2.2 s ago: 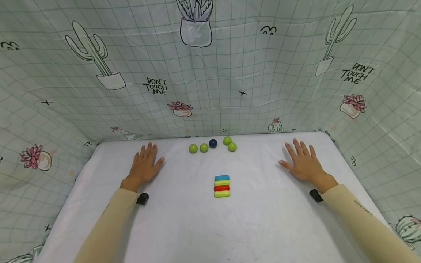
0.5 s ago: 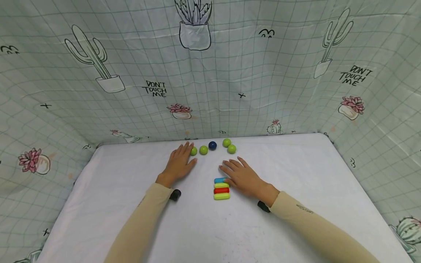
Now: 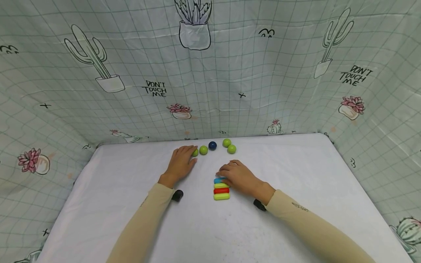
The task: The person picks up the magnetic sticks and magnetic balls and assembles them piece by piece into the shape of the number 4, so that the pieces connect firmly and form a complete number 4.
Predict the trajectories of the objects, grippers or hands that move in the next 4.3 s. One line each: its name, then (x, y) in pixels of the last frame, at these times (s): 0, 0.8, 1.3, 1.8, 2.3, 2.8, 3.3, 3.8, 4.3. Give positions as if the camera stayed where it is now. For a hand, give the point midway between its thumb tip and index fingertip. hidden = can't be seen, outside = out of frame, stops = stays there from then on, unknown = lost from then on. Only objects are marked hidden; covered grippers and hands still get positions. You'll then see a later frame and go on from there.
green magnetic ball: (195, 152) (194, 165) (198, 171) (198, 172) (192, 172) stops
green magnetic ball: (232, 149) (232, 149) (232, 149) (232, 149) (231, 149) (231, 150) (231, 151) (224, 161) (217, 168)
light blue magnetic stick: (220, 180) (215, 173) (210, 171) (208, 171) (203, 170) stops
left hand: (199, 152) (198, 163) (203, 169) (203, 171) (196, 171) stops
right hand: (221, 178) (217, 172) (212, 170) (211, 170) (225, 156) (232, 152) (232, 151) (225, 161) (217, 167)

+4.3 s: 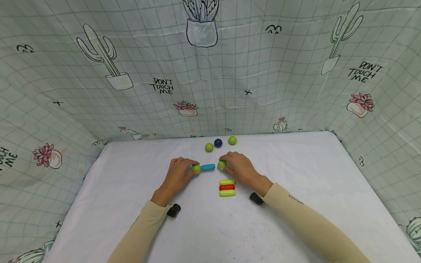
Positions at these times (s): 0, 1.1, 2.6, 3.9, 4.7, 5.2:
green magnetic ball: (196, 169) (195, 168) (191, 162) (198, 161) (192, 159) (192, 159)
green magnetic ball: (222, 165) (217, 167) (209, 176) (200, 183) stops
light blue magnetic stick: (208, 167) (207, 168) (197, 166) (198, 171) (191, 169) (191, 169)
yellow-green magnetic stick: (227, 182) (227, 182) (225, 182) (215, 181) (208, 181) (202, 179)
left hand: (201, 168) (199, 167) (212, 175) (204, 182) stops
right hand: (222, 164) (218, 168) (228, 180) (219, 180) (213, 180) (220, 170)

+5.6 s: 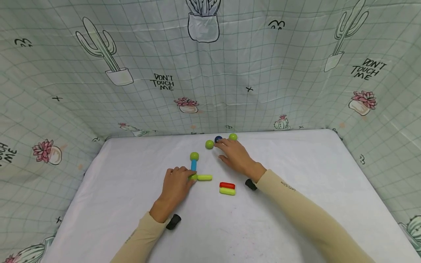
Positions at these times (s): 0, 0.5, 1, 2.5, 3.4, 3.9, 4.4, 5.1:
green magnetic ball: (209, 145) (208, 145) (210, 154) (213, 174) stops
red magnetic stick: (227, 186) (227, 186) (227, 186) (227, 186) (226, 185) (226, 182) (225, 168) (219, 162)
right hand: (218, 151) (211, 147) (211, 154) (214, 174) (228, 183) (227, 181) (226, 167) (220, 160)

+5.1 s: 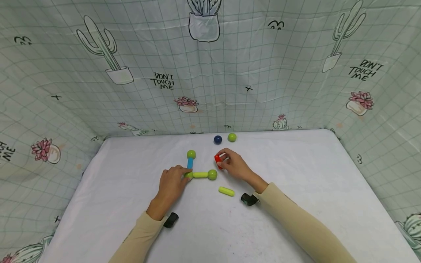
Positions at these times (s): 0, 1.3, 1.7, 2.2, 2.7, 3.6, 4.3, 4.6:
green magnetic ball: (232, 137) (232, 137) (232, 137) (232, 137) (232, 137) (232, 137) (227, 143) (217, 148)
left hand: (194, 174) (194, 174) (194, 174) (194, 173) (212, 174) (215, 175) stops
right hand: (219, 159) (214, 159) (214, 160) (215, 160) (223, 151) (233, 136) (227, 142) (218, 147)

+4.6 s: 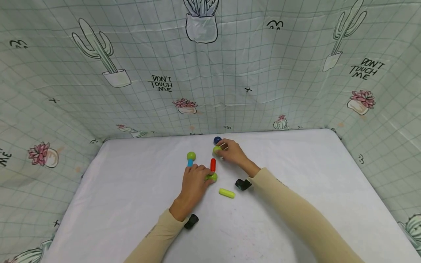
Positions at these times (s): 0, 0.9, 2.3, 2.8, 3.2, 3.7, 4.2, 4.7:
yellow-green magnetic stick: (227, 193) (227, 193) (223, 194) (218, 193) (214, 192) stops
right hand: (218, 148) (218, 156) (223, 189) (218, 189) (217, 187) (217, 186) (219, 181) (227, 153)

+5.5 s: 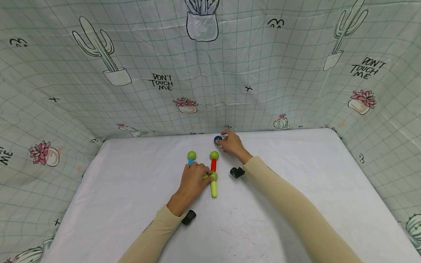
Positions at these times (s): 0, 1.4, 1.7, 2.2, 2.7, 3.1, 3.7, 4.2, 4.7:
dark blue magnetic ball: (218, 140) (228, 160) (229, 175) (224, 200) (219, 204) (218, 202) (216, 202) stops
right hand: (220, 137) (228, 159) (229, 173) (224, 198) (219, 202) (220, 200) (217, 200) stops

